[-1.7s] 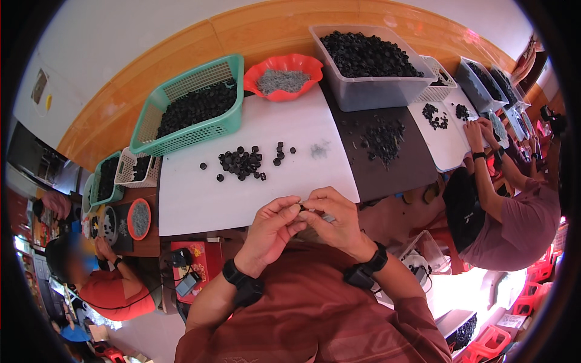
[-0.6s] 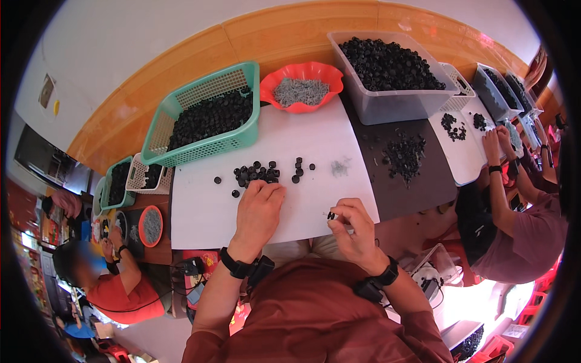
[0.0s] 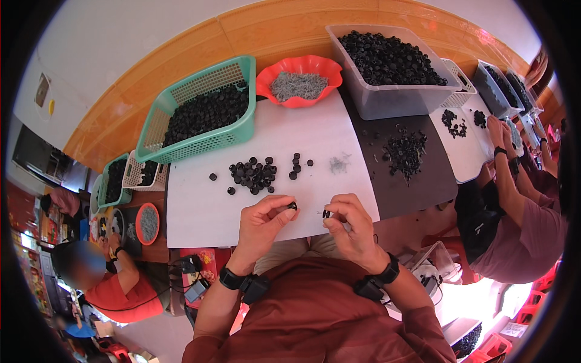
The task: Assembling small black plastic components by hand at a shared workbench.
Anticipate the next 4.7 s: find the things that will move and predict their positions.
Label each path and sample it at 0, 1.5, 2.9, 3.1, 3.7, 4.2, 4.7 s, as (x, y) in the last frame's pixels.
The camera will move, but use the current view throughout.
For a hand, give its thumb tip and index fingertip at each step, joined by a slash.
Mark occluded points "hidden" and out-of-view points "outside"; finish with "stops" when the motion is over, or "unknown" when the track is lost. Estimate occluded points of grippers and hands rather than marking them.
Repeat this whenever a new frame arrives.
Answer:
black plastic insert with spring: (326, 214) (296, 226) (298, 230) (299, 231) stops
round black plastic cap: (292, 206) (288, 223) (291, 228) (291, 229) (293, 226) (294, 227) (298, 230)
left hand: (291, 212)/(293, 199) (278, 225)/(287, 213) (286, 231)/(293, 220) (286, 232)/(294, 220) (288, 229)/(297, 218) (289, 229)/(298, 218) (295, 232)/(302, 221)
right hand: (324, 220)/(327, 209) (297, 231)/(296, 219) (300, 234)/(297, 223) (300, 235)/(298, 225) (303, 233)/(300, 223) stops

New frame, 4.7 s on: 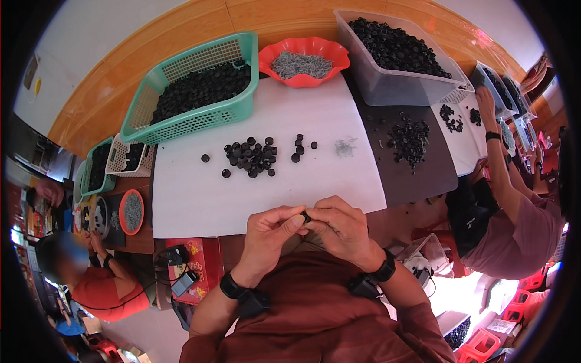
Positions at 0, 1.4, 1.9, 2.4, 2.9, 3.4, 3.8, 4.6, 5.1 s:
black plastic insert with spring: (308, 218) (309, 223) (289, 203) hidden hidden hidden hidden hidden hidden
round black plastic cap: (304, 216) (307, 223) (288, 203) hidden hidden hidden hidden hidden hidden
small black plastic insert: (314, 145) (314, 145) (314, 145) (314, 145) (315, 146) (309, 177) (303, 210) (304, 212) (307, 213)
left hand: (299, 219)/(306, 207) (305, 226)/(301, 209) (289, 207)/(287, 195) (225, 113)/(221, 101) (268, 191)/(266, 178) (286, 205)/(286, 190) (294, 212)/(297, 204) (297, 214)/(305, 205) (302, 216)/(308, 206)
right hand: (308, 222)/(309, 212) (309, 234)/(306, 219) (343, 189)/(343, 177) (348, 169)/(349, 160) (330, 150)/(323, 145) (317, 182)/(313, 173) (307, 217)/(304, 204) (361, 142)/(353, 132) (362, 141)/(356, 133)

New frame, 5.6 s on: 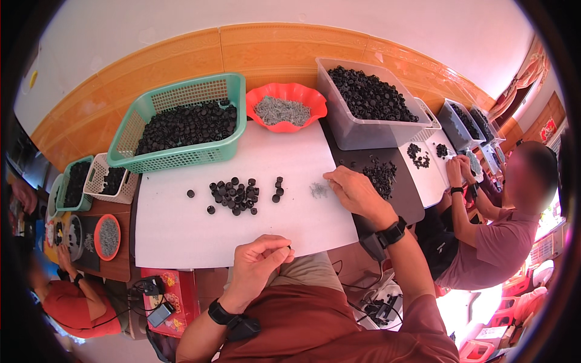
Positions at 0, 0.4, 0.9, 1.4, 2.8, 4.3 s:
small black plastic insert: (290, 247) (288, 246) (292, 247) (293, 253) (296, 256) (310, 230)
tiny metal spring: hidden (328, 180) (299, 233) (293, 246) hidden (302, 230)
left hand: (285, 250)/(290, 241) (285, 250)/(289, 242) (292, 254)/(287, 235) (295, 259)/(286, 236) (292, 257)/(292, 240) (286, 228)/(280, 214)
right hand: (335, 184)/(328, 176) (340, 187)/(332, 178) (310, 238)/(305, 232) (303, 251)/(296, 247) (298, 265)/(288, 248) (306, 236)/(309, 224)

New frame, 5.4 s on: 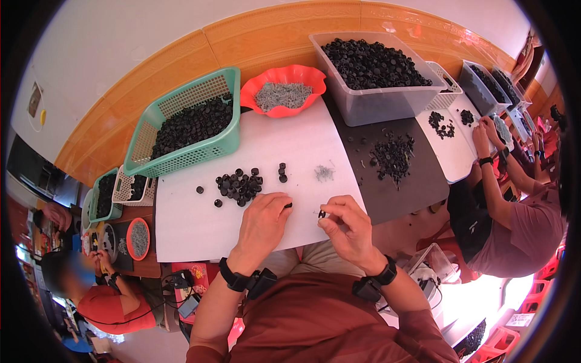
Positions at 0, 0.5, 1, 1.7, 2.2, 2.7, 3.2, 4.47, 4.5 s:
small black plastic insert: (322, 214) (323, 214) (323, 214) (323, 213) (310, 223) (295, 226) (287, 229) (291, 234) (292, 234)
round black plastic cap: (288, 206) (290, 210) (293, 214) (290, 218) (286, 223) (278, 226) (279, 228) (285, 233) (285, 233)
tiny metal spring: (317, 213) (317, 212) (318, 212) (316, 211) (304, 221) (289, 225) hidden hidden hidden
left hand: (289, 210)/(289, 199) (291, 215)/(294, 207) (294, 219)/(295, 209) (292, 227)/(294, 212) (282, 227)/(287, 212) (268, 226)/(281, 213) (269, 228)/(282, 216) (279, 234)/(289, 225) (279, 233)/(289, 224)
right hand: (320, 221)/(322, 208) (322, 221)/(323, 208) (322, 220)/(323, 208) (322, 219)/(322, 207) (310, 228)/(309, 216) (298, 231)/(294, 219) (291, 233)/(285, 221) (304, 237)/(290, 228) (305, 237)/(290, 228)

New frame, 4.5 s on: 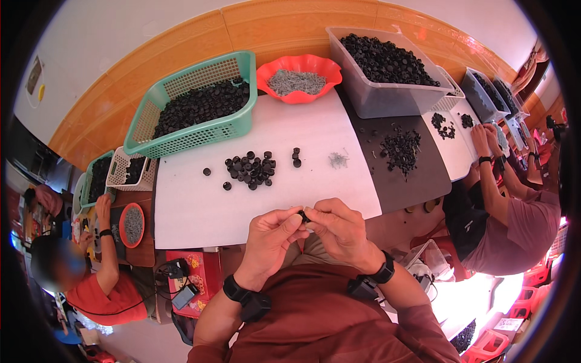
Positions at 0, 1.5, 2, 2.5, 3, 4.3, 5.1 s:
small black plastic insert: (306, 217) (314, 223) (318, 231) (301, 210) (300, 210) (299, 214) (295, 198)
round black plastic cap: (301, 215) (313, 223) (317, 231) (300, 210) (299, 210) (298, 214) (294, 198)
left hand: (293, 216)/(303, 207) (309, 225)/(312, 217) (313, 231)/(304, 214) (301, 216)/(297, 209) (300, 216)/(296, 209) (299, 220)/(298, 212) (294, 201)/(293, 194)
right hand: (318, 220)/(307, 209) (318, 226)/(313, 217) (318, 238)/(311, 226) (355, 150)/(347, 143) (348, 152)/(344, 147) (356, 164)/(350, 159) (353, 155)/(354, 151)

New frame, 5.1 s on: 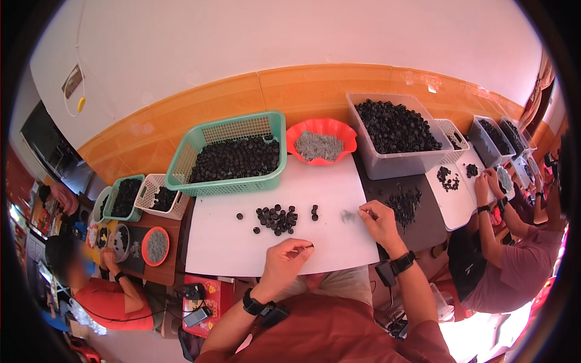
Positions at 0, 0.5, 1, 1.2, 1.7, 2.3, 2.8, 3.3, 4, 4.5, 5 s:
small black plastic insert: (314, 211) (314, 211) hidden hidden hidden hidden (328, 239) (333, 253) (328, 264) (330, 266) (333, 260)
tiny metal spring: hidden hidden hidden hidden hidden (355, 210) (342, 239) (336, 251) hidden hidden hidden
left hand: (309, 249)/(309, 243) (265, 167)/(259, 157) (316, 220)/(313, 211) (315, 223)/(312, 214) (314, 208)/(312, 203) (319, 224)/(321, 218) (325, 244)/(323, 229) (330, 256)/(329, 242) (327, 267)/(326, 252) (330, 271)/(328, 258) (329, 262)/(332, 251)
right hand: (361, 213)/(363, 210) (360, 212)/(363, 210) (359, 214)/(361, 210) (358, 214)/(360, 211) (357, 215)/(359, 212) (358, 213)/(360, 210) (345, 244)/(346, 238) (340, 258)/(340, 254) (339, 270)/(332, 261) (334, 273)/(330, 260) (332, 266)/(332, 253)

